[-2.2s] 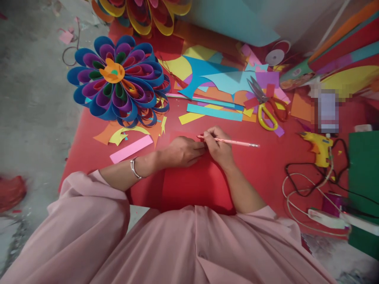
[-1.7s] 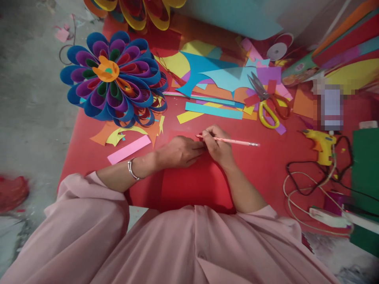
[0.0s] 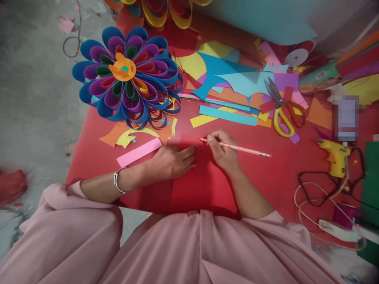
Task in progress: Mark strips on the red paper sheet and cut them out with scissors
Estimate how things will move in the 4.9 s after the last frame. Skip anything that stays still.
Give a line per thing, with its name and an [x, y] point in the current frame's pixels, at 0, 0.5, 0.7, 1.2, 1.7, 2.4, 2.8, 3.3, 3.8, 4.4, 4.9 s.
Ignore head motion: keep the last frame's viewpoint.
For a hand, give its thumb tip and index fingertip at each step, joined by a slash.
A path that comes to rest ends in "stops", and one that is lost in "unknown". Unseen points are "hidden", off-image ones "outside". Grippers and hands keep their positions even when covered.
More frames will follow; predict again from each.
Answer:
pink pencil: [236, 148] [236, 147] [236, 147] [228, 147] [226, 147] [226, 147] [226, 147] [226, 147] [244, 100] [264, 103] [264, 103]
left hand: [195, 163]/[193, 155] [195, 163]/[193, 156] [195, 163]/[193, 156] [195, 163]/[192, 157] [194, 163]/[191, 159] [194, 163]/[190, 161] [193, 164]/[191, 160] [194, 163]/[191, 158] [193, 156]/[192, 151] [194, 148]/[193, 141] [209, 170]/[212, 146]
right hand: [209, 135]/[209, 143] [209, 134]/[209, 143] [209, 134]/[209, 143] [200, 136]/[200, 143] [199, 136]/[199, 142] [199, 135]/[199, 141] [198, 136]/[199, 142] [199, 134]/[197, 137] [238, 118]/[241, 130] [233, 152]/[239, 142] [234, 163]/[231, 154]

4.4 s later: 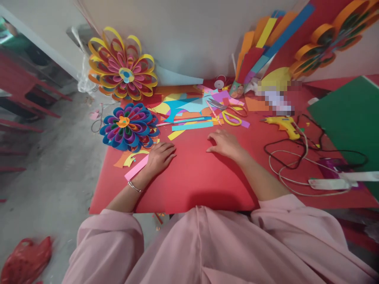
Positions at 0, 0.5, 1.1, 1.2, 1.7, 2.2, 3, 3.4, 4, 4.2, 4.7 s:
red paper sheet: [197, 168] [197, 168] [206, 176] [205, 175] [212, 148] [219, 154] [209, 178] [208, 175] [212, 173] [208, 175] [208, 175]
left hand: [175, 154]/[175, 150] [193, 168]/[190, 150] [193, 159]/[189, 146] [193, 158]/[189, 149] [189, 146]/[184, 133] [199, 167]/[191, 167] [196, 159]/[197, 152] [191, 152]/[194, 148] [189, 158]/[192, 149] [184, 157]/[190, 151] [192, 167]/[192, 162]
right hand: [207, 150]/[209, 141] [209, 156]/[206, 151] [212, 155]/[211, 148] [212, 155]/[210, 148] [247, 154]/[270, 139] [232, 145]/[237, 123] [224, 199]/[220, 185] [204, 165]/[206, 152] [214, 157]/[212, 146] [225, 168]/[226, 156] [232, 159]/[226, 154]

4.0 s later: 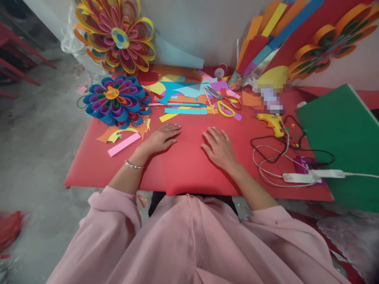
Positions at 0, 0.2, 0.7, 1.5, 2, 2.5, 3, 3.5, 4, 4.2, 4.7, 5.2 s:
left hand: [178, 141]/[183, 133] [173, 140]/[180, 135] [180, 150]/[180, 146] [180, 150]/[186, 140] [180, 151]/[187, 138] [181, 151]/[186, 139] [181, 152]/[187, 141] [182, 152]/[187, 142] [181, 152]/[186, 139] [180, 150]/[186, 139] [181, 150]/[188, 137] [181, 151]/[187, 141]
right hand: [203, 143]/[203, 133] [211, 155]/[215, 144] [220, 147]/[215, 142] [212, 148]/[219, 134] [212, 148]/[220, 132] [209, 150]/[216, 132] [202, 150]/[203, 132] stops

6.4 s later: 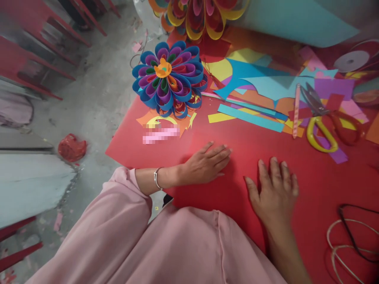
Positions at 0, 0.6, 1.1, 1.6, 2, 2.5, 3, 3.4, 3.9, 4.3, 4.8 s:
left hand: [224, 173]/[229, 159] [211, 169]/[213, 140] [221, 180]/[224, 153] [223, 181]/[225, 156] [223, 180]/[226, 155] [223, 180]/[226, 154] [220, 177]/[225, 155] [217, 171]/[228, 154] [217, 172]/[229, 153] [219, 173]/[229, 154] [220, 177]/[224, 155]
right hand: [246, 177]/[260, 160] [255, 177]/[265, 164] [254, 177]/[265, 163] [250, 178]/[258, 160] stops

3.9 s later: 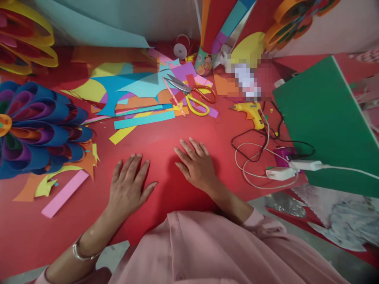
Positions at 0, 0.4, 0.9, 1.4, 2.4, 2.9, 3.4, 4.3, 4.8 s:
pink pencil: [175, 98] [175, 98] [175, 98] [175, 98] [175, 98] [175, 98] [174, 84] [131, 143] [135, 139]
left hand: [154, 180]/[149, 159] [156, 180]/[150, 160] [158, 182]/[150, 162] [159, 182]/[151, 162] [176, 181]/[182, 153] [176, 181]/[181, 153] [178, 180]/[183, 155] [177, 176]/[181, 155] [176, 176]/[181, 154]
right hand: [178, 163]/[174, 150] [178, 163]/[175, 149] [180, 162]/[175, 148] [180, 162]/[175, 148] [180, 161]/[178, 151] [183, 112]/[183, 105] [169, 110]/[174, 110] [112, 157]/[119, 154] [119, 151]/[124, 150]

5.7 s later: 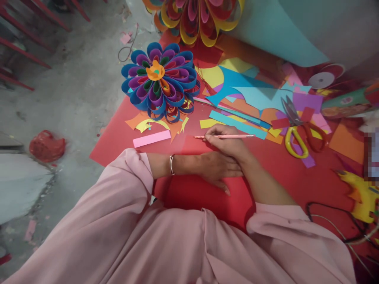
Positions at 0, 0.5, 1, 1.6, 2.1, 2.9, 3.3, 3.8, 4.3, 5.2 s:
pink pencil: [224, 136] [224, 137] [235, 138] [235, 139] [234, 139] [247, 149] [245, 149] [245, 149] [254, 151] [254, 155]
right hand: [206, 138]/[206, 139] [206, 138]/[206, 140] [215, 138]/[217, 140] [214, 140]/[215, 141] [215, 140]/[215, 141] [226, 144]/[227, 147] [224, 145]/[224, 147] [224, 145]/[224, 147] [233, 144]/[232, 147] [233, 149]/[233, 150]

